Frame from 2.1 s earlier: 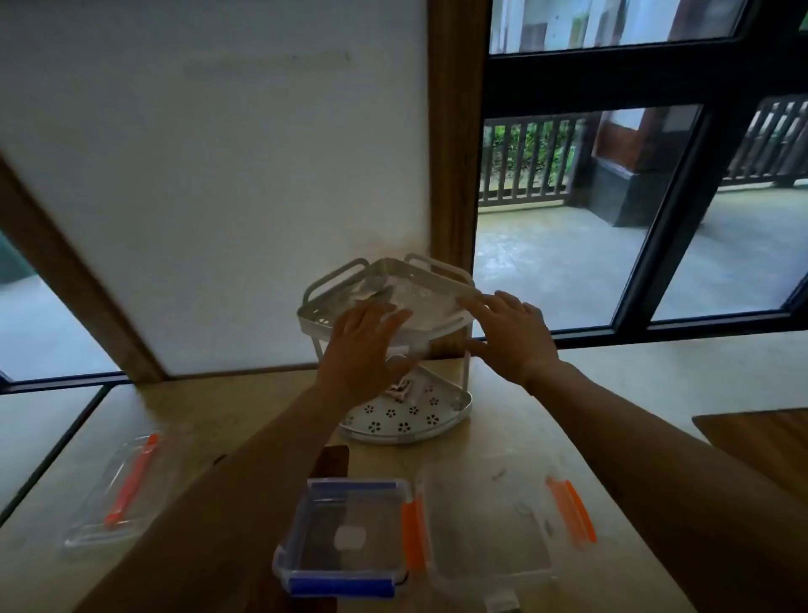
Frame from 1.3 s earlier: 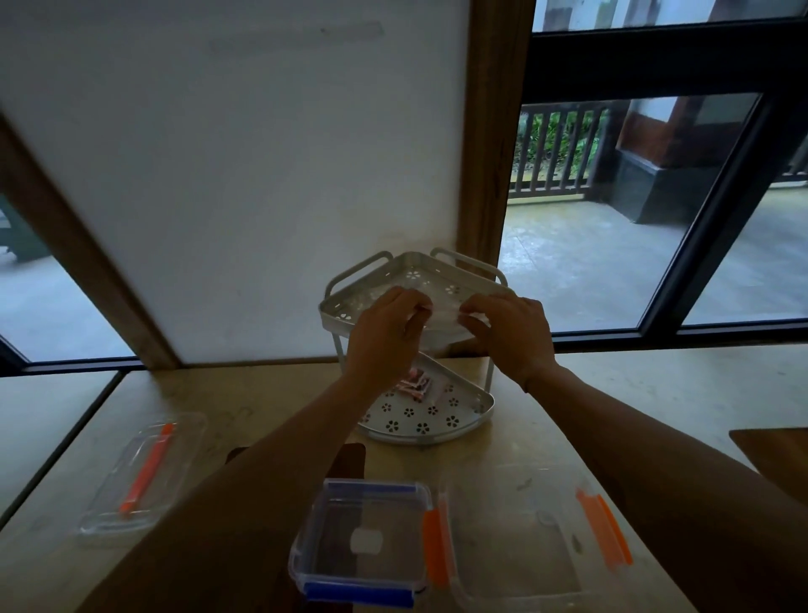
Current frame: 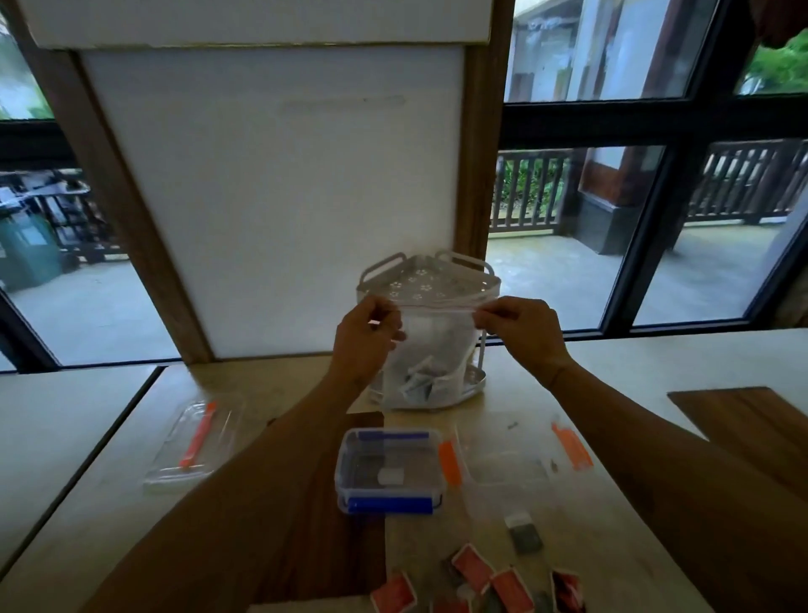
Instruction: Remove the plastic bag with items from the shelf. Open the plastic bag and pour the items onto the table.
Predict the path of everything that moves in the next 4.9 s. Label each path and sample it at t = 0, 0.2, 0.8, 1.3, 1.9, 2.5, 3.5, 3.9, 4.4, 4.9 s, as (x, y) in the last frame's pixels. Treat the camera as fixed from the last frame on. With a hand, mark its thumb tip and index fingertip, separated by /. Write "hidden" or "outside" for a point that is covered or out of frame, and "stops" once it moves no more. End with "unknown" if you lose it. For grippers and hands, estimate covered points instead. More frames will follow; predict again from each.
large clear zip bag: (429, 354) (448, 379) (612, 509) outside outside outside outside outside outside outside
bunch of green tea bags: (424, 378) (441, 402) (619, 532) outside outside outside hidden hidden outside outside
left hand: (395, 319)/(398, 319) (411, 345)/(414, 347) (551, 466)/(557, 469) (623, 575)/(624, 576) (635, 607)/(635, 600) outside outside outside outside outside
right hand: (477, 317)/(475, 315) (496, 345)/(495, 341) (655, 477)/(645, 475) (728, 580)/(716, 573) outside/(695, 612) outside outside outside outside (714, 606)/outside

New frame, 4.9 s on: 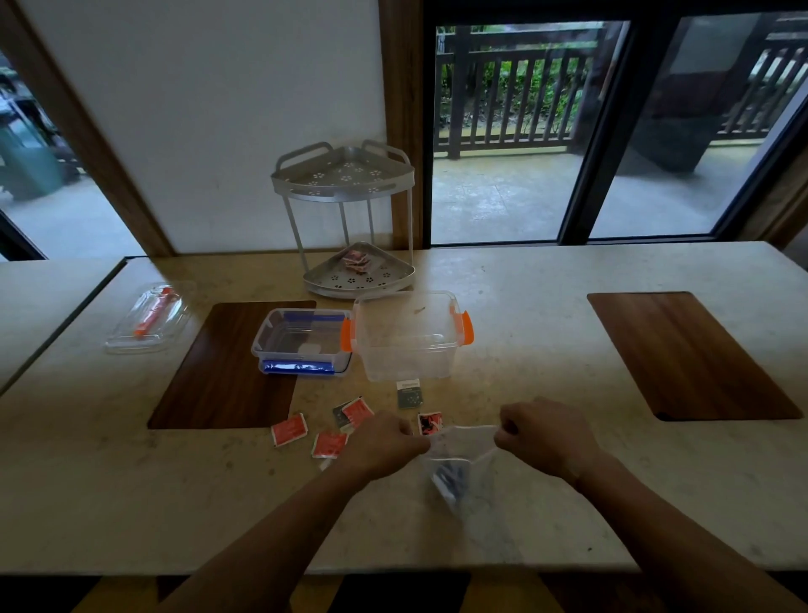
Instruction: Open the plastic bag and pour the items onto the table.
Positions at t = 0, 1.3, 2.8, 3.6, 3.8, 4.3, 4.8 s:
large clear zip bag: (460, 465) (426, 324) (371, 331) (374, 310) (382, 301) (440, 333) (580, 390)
bunch of green tea bags: (449, 482) (425, 359) (391, 345) (409, 351) stops
left hand: (429, 437)/(416, 450) (410, 361)/(424, 364) (321, 305)/(325, 306) (328, 281)/(330, 281) (331, 293)/(331, 292) (408, 364)/(408, 362) (555, 317)/(549, 297)
right hand: (497, 424)/(511, 434) (429, 275)/(428, 277) (412, 324)/(416, 330) (413, 322)/(416, 327) (429, 294)/(429, 301) (493, 287)/(493, 289) (593, 325)/(594, 319)

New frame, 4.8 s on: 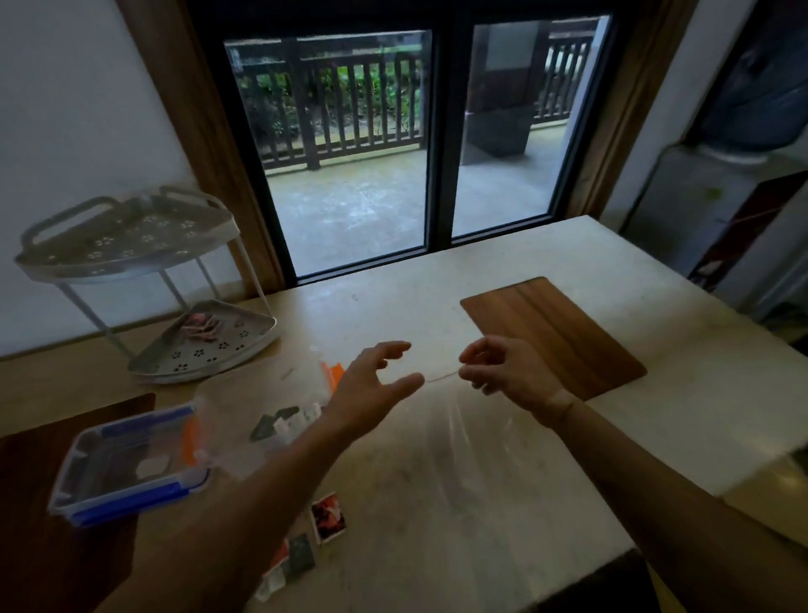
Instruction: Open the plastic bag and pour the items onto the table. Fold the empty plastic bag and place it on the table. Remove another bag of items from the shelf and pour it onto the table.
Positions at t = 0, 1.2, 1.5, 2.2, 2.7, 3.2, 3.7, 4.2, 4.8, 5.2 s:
large clear zip bag: (467, 436) (530, 501) stops
left hand: (421, 374)/(411, 347) (490, 438)/(496, 437) (497, 440)/(497, 441) (500, 423)/(495, 415) (415, 400)/(400, 381) (193, 466)/(177, 441) (45, 531)/(34, 497) (52, 499)/(48, 471) (105, 420)/(102, 402) (154, 379)/(153, 365)
right hand: (461, 369)/(461, 362) (596, 540)/(596, 537) (595, 541)/(600, 543) (588, 491)/(598, 491) (499, 399)/(501, 370) (317, 421)/(321, 376) (197, 470)/(211, 418) (200, 454)/(215, 405) (198, 390)/(214, 355) (213, 358)/(220, 332)

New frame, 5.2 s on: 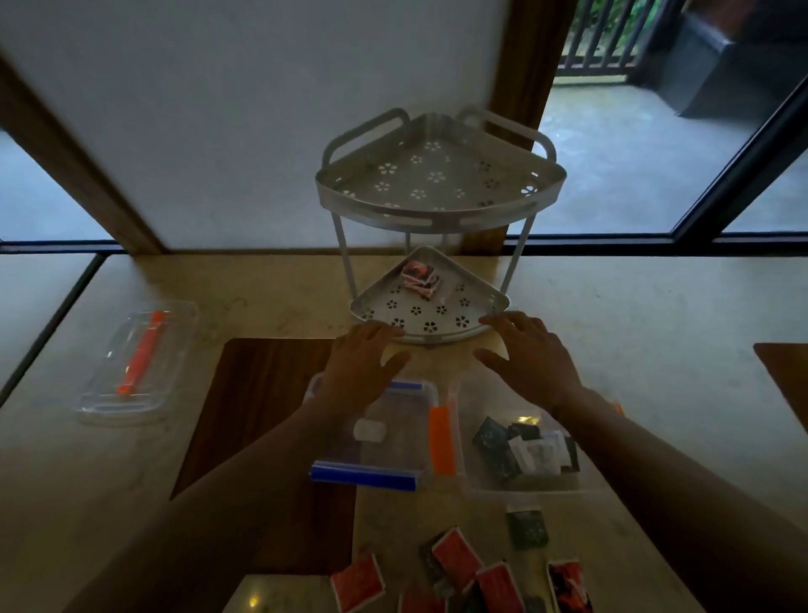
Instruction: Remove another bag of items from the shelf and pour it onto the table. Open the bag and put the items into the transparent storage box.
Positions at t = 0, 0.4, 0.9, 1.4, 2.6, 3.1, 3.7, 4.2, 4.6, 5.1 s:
small clear zip bag: (420, 279) (420, 279) (420, 279) (435, 281) (404, 381) (439, 595) outside outside outside outside
bunch of red tea packets: (420, 279) (420, 279) (420, 279) hidden (399, 392) (437, 605) outside hidden hidden hidden
left hand: (406, 353)/(400, 331) (420, 318)/(418, 303) (428, 304)/(430, 289) (428, 285)/(428, 281) (378, 348)/(383, 343) (412, 565)/(416, 562) outside outside outside outside
right hand: (476, 351)/(484, 317) (467, 315)/(468, 294) (454, 297)/(446, 285) (447, 298)/(445, 285) (440, 356)/(439, 351) (476, 600)/(471, 590) outside outside outside outside

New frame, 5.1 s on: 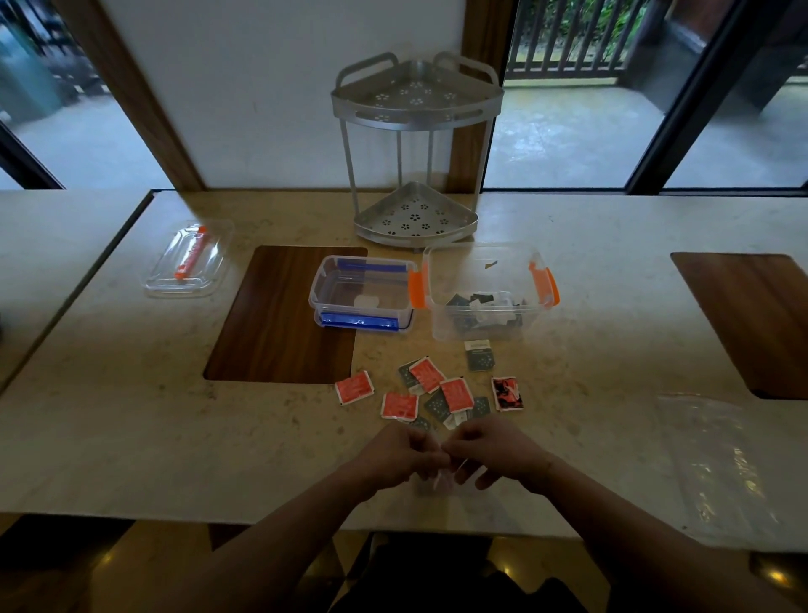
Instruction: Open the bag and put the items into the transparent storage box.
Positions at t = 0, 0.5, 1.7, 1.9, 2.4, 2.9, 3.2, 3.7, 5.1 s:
small clear zip bag: (442, 474) (433, 463) (442, 447) (439, 437) (440, 431) (419, 377) (403, 350) (352, 319) (333, 288)
bunch of red tea packets: hidden hidden hidden (436, 444) (437, 440) (418, 391) (407, 364) (363, 330) (332, 303)
left hand: (445, 457)/(442, 462) (439, 451)/(440, 456) (439, 436)/(441, 449) (429, 419)/(420, 436) (429, 420)/(417, 426) (421, 355)/(423, 367) (401, 323)/(406, 337) (351, 342)/(362, 348) (307, 283)/(306, 290)
right hand: (445, 443)/(445, 455) (440, 438)/(440, 449) (445, 432)/(449, 450) (458, 432)/(468, 446) (473, 421)/(486, 425) (419, 371)/(425, 361) (403, 333)/(405, 335) (349, 293)/(351, 295) (365, 281)/(369, 287)

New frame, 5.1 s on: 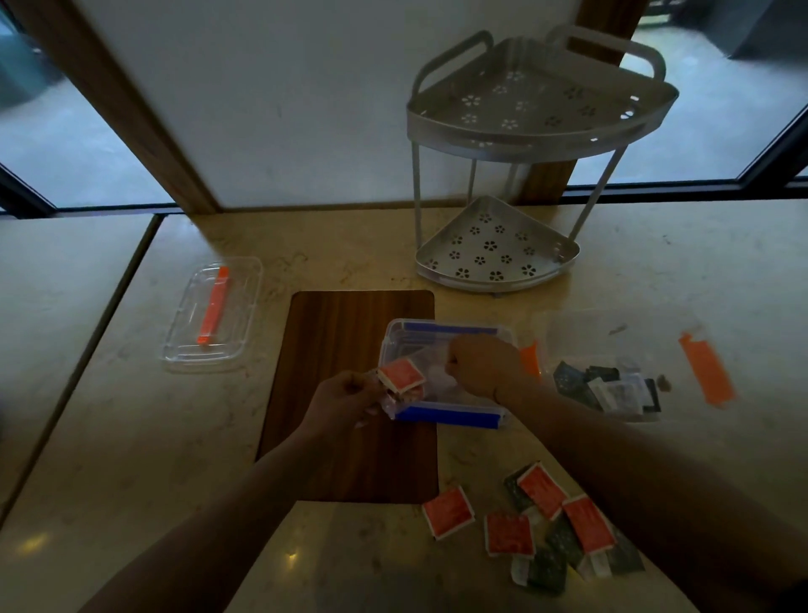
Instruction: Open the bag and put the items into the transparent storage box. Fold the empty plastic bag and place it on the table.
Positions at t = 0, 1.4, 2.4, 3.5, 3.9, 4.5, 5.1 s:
small clear zip bag: (412, 378) (422, 360) (424, 360) (762, 523) outside outside outside
bunch of red tea packets: (401, 379) (434, 372) (458, 376) stops
left hand: (381, 382)/(377, 385) (388, 332)/(392, 331) (383, 353)/(388, 352) (772, 471)/(749, 419) outside outside outside
right hand: (450, 360)/(454, 366) (449, 363)/(456, 372) (466, 363)/(468, 373) outside outside outside outside

